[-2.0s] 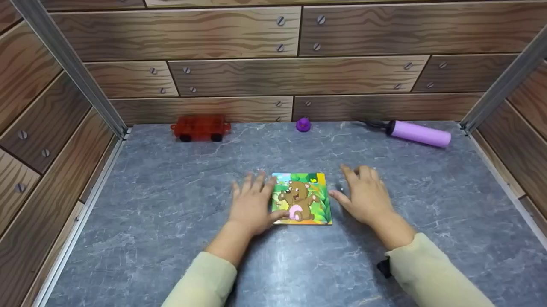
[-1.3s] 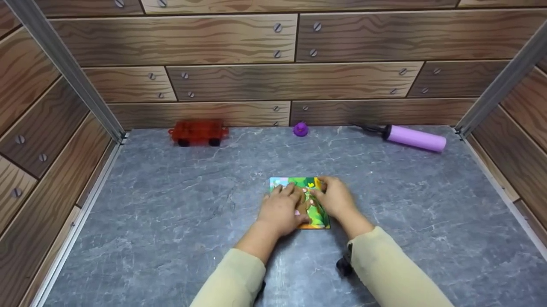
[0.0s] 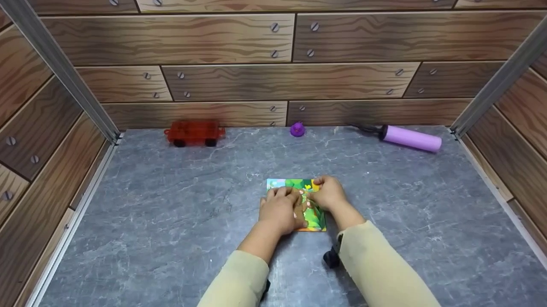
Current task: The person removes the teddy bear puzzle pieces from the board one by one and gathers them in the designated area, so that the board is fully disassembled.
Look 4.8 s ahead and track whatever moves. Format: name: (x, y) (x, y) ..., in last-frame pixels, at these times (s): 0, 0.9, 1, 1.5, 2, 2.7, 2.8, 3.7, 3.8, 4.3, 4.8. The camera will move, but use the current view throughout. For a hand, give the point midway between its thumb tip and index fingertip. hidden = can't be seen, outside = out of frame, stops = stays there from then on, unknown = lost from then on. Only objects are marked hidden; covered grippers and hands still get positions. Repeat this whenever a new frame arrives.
puzzle corner piece with yellow flower: (311, 185) (310, 186) (310, 185) (311, 186) (333, 180) stops
right hand: (318, 192) (319, 191) (320, 191) (325, 187) (344, 180) (344, 182) (344, 182) (344, 183) (344, 183) (343, 184) (311, 194)

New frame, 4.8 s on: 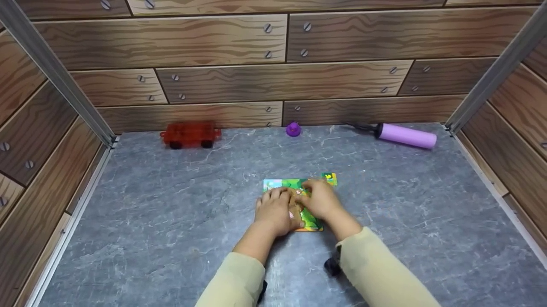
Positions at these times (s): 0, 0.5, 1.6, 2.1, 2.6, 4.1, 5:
green and brown puzzle edge piece: (291, 185) (291, 185) (291, 186) (290, 186) (291, 186) (344, 171) (355, 177)
left hand: (305, 209) (302, 207) (294, 205) stops
right hand: (308, 193) (306, 195) (306, 195) (306, 195) (304, 192) (356, 174) (366, 181)

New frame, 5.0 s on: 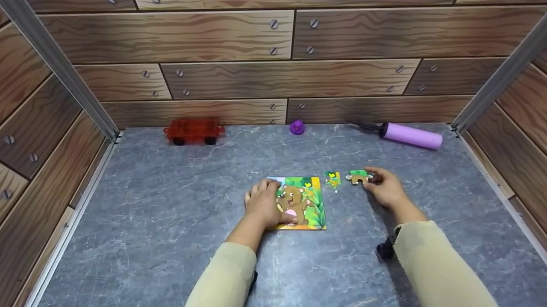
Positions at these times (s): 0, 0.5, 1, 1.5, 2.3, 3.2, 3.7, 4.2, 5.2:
left hand: (297, 202) (297, 202) (297, 202) (297, 203) (297, 202) (296, 202) (289, 199) stops
right hand: (369, 180) (370, 180) (369, 180) (371, 179) (357, 170) (292, 196) stops

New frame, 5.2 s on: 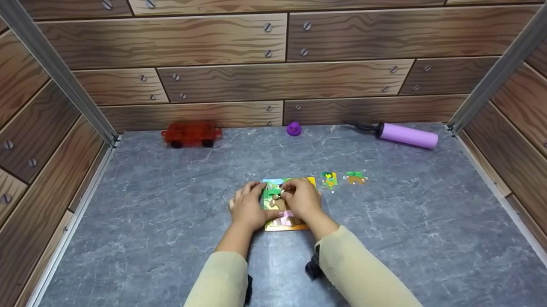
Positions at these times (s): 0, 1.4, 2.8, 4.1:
sky blue and green puzzle corner piece: (273, 187) (380, 161) (381, 175) (380, 177)
right hand: (289, 194) (391, 169) (393, 182) (394, 181)

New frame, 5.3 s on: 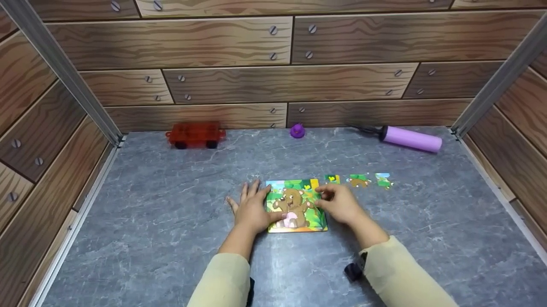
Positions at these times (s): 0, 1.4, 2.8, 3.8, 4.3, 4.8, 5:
puzzle piece with bear paw and leaves: (313, 204) (313, 204) (313, 203) (313, 201) (337, 188) (367, 179) (382, 175)
right hand: (322, 199) (321, 206) (322, 206) (327, 203) (348, 191) (379, 182) (393, 177)

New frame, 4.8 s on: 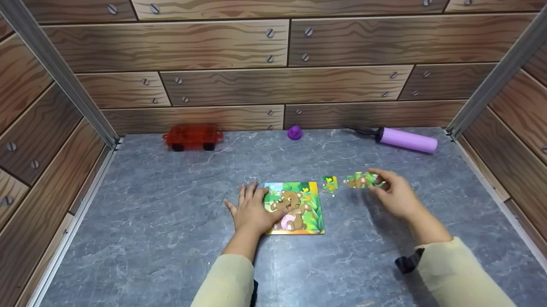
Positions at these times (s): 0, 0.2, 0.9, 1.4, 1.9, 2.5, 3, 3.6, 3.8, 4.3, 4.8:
puzzle piece with bear paw and leaves: (364, 180) (379, 176) (406, 178) stops
right hand: (375, 183) (389, 178) (418, 179) (417, 181) (417, 181) (416, 180) (415, 178) (343, 178) (319, 191) (305, 208) (305, 208)

